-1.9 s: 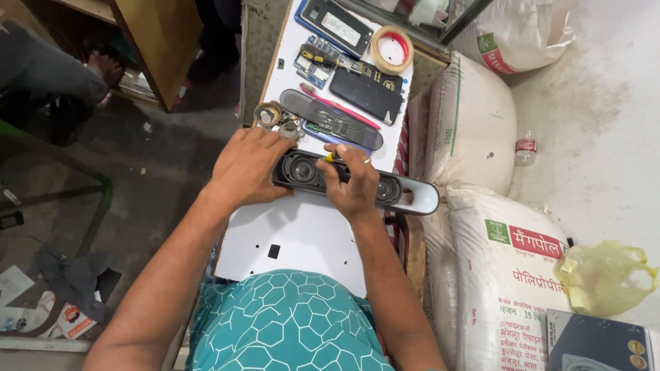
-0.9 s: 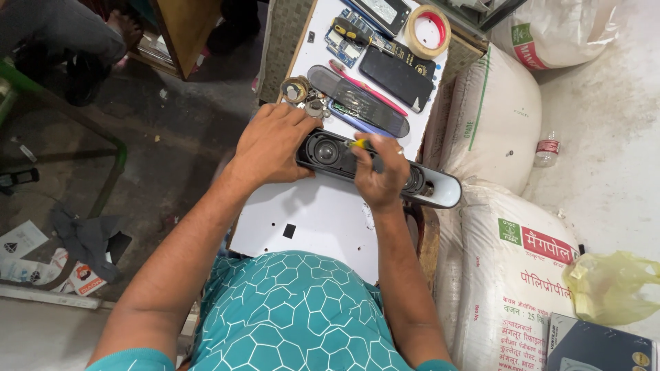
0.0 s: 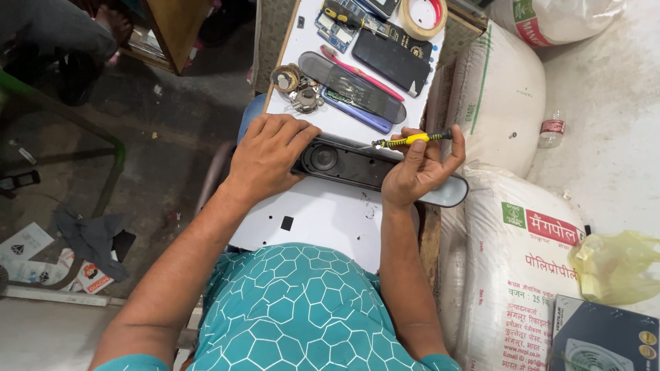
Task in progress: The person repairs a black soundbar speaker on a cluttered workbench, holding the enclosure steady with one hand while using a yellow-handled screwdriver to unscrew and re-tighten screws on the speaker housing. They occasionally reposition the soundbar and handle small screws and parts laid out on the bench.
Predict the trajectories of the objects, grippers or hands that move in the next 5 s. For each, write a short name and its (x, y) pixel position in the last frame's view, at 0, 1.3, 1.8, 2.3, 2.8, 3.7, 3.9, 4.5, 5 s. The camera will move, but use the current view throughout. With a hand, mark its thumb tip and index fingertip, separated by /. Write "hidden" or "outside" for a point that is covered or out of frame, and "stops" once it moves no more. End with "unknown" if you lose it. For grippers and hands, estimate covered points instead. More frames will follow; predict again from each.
yellow-handled screwdriver: (416, 139) (324, 116) (321, 112) (325, 105) (328, 114) (303, 109) (310, 104) (308, 94) (305, 94)
black soundbar speaker: (359, 167) (357, 149) (355, 148) (357, 142) (356, 148) (340, 145) (343, 143) (344, 138) (343, 138)
left hand: (302, 172)/(315, 130) (309, 164)/(320, 93) (307, 164)/(319, 92) (308, 157)/(318, 84) (306, 163)/(315, 111) (293, 158)/(300, 103) (296, 150)/(306, 97) (305, 149)/(308, 78) (302, 147)/(306, 93)
right hand: (422, 142)/(454, 129) (313, 123)/(335, 110) (309, 117)/(330, 103) (314, 112)/(334, 98) (311, 115)/(338, 99) (301, 119)/(314, 101) (304, 107)/(322, 89) (301, 98)/(320, 84) (292, 103)/(315, 83)

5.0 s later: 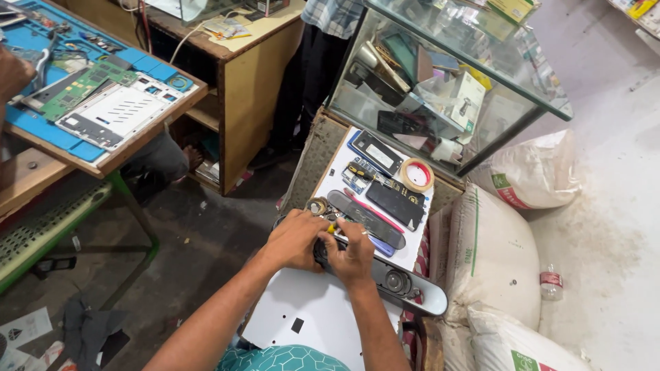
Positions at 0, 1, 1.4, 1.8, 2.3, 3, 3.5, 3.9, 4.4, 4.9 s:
yellow-handled screwdriver: (332, 228) (344, 231) (415, 248) (400, 268) (412, 267) (414, 269) (402, 269) (397, 273) (401, 257) (399, 256)
left hand: (322, 270)/(332, 227) (321, 272)/(334, 226) (320, 268)/(333, 226) (315, 285)/(330, 242) (318, 280)/(332, 237) (319, 281)/(333, 238) (353, 302)/(366, 252) (367, 310)/(380, 264) (385, 291)/(391, 259) (382, 284)/(387, 259)
right hand: (320, 233)/(341, 221) (330, 231)/(354, 220) (411, 245)/(443, 237) (396, 268)/(428, 261) (406, 267)/(438, 265) (407, 267)/(435, 261) (393, 268)/(417, 261) (388, 267)/(412, 267) (396, 256)/(416, 248) (392, 258)/(414, 248)

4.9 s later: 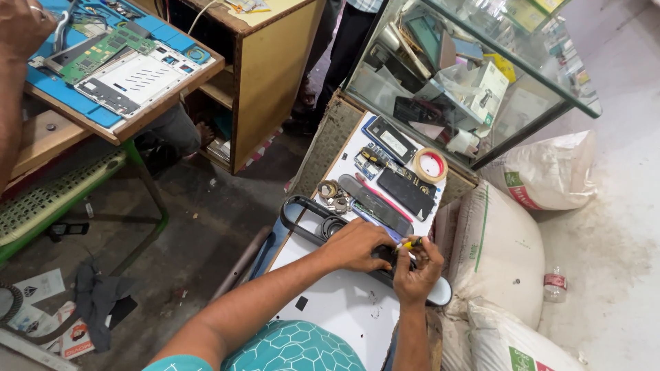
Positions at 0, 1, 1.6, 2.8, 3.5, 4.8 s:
yellow-handled screwdriver: (408, 245) (407, 246) (407, 248) (399, 248) (378, 247) (382, 249)
black soundbar speaker: (365, 248) (363, 252) (363, 252) (355, 250) (352, 253) (347, 247)
left hand: (389, 273)/(395, 248) (386, 275)/(393, 248) (386, 277)/(393, 250) (374, 287)/(390, 240) (372, 253)/(373, 244) (378, 256)/(381, 246)
right hand: (400, 247)/(424, 238) (396, 247)/(421, 236) (398, 248)/(422, 240) (396, 248)/(415, 239) (381, 246)/(400, 235) unknown

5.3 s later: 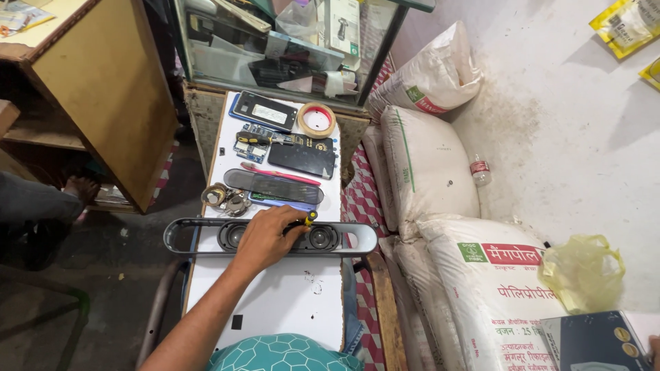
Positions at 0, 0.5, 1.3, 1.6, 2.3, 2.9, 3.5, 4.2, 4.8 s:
yellow-handled screwdriver: (307, 220) (290, 221) (299, 229) (314, 226) (320, 225) (329, 219) (320, 225) (323, 216) (324, 213)
black soundbar speaker: (271, 237) (251, 238) (276, 235) (273, 237) (275, 243) (272, 243) (279, 239) stops
left hand: (307, 229)/(305, 217) (297, 229)/(293, 219) (290, 233)/(284, 231) (296, 246)/(291, 225) (309, 265)/(315, 225) (308, 269)/(310, 222) (307, 261)/(313, 215) (306, 257)/(309, 209) (303, 260)/(307, 213)

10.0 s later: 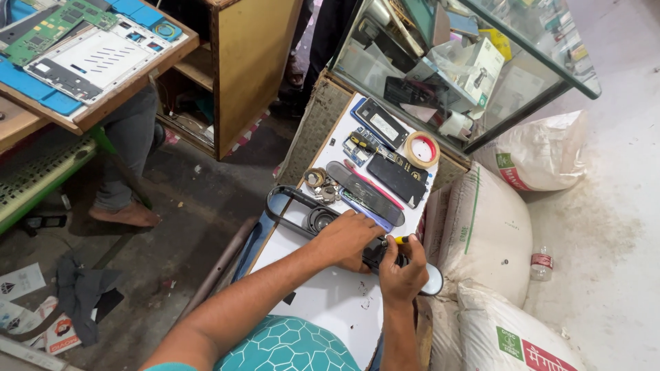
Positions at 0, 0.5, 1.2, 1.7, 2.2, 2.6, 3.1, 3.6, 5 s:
yellow-handled screwdriver: (399, 240) (398, 243) (396, 241) (399, 241) (396, 244) (396, 240) (397, 243) (394, 242) (444, 270)
black soundbar speaker: (355, 240) (355, 241) (351, 240) (350, 239) (356, 242) (355, 241) (355, 241) (354, 239) (342, 258)
left hand: (368, 275)/(382, 230) (368, 275)/(386, 229) (367, 273)/(388, 219) (366, 273)/(386, 220) (366, 277)/(385, 233) (364, 274)/(380, 233) (367, 274)/(384, 229) (365, 273)/(382, 227) (357, 287)/(376, 245)
right hand: (390, 238)/(413, 238) (390, 240)/(412, 240) (387, 238)/(407, 236) (388, 233)/(413, 235) (386, 242)/(409, 244) (386, 238)/(409, 240) (386, 238)/(410, 238) (384, 238)/(408, 237) (431, 264)/(482, 271)

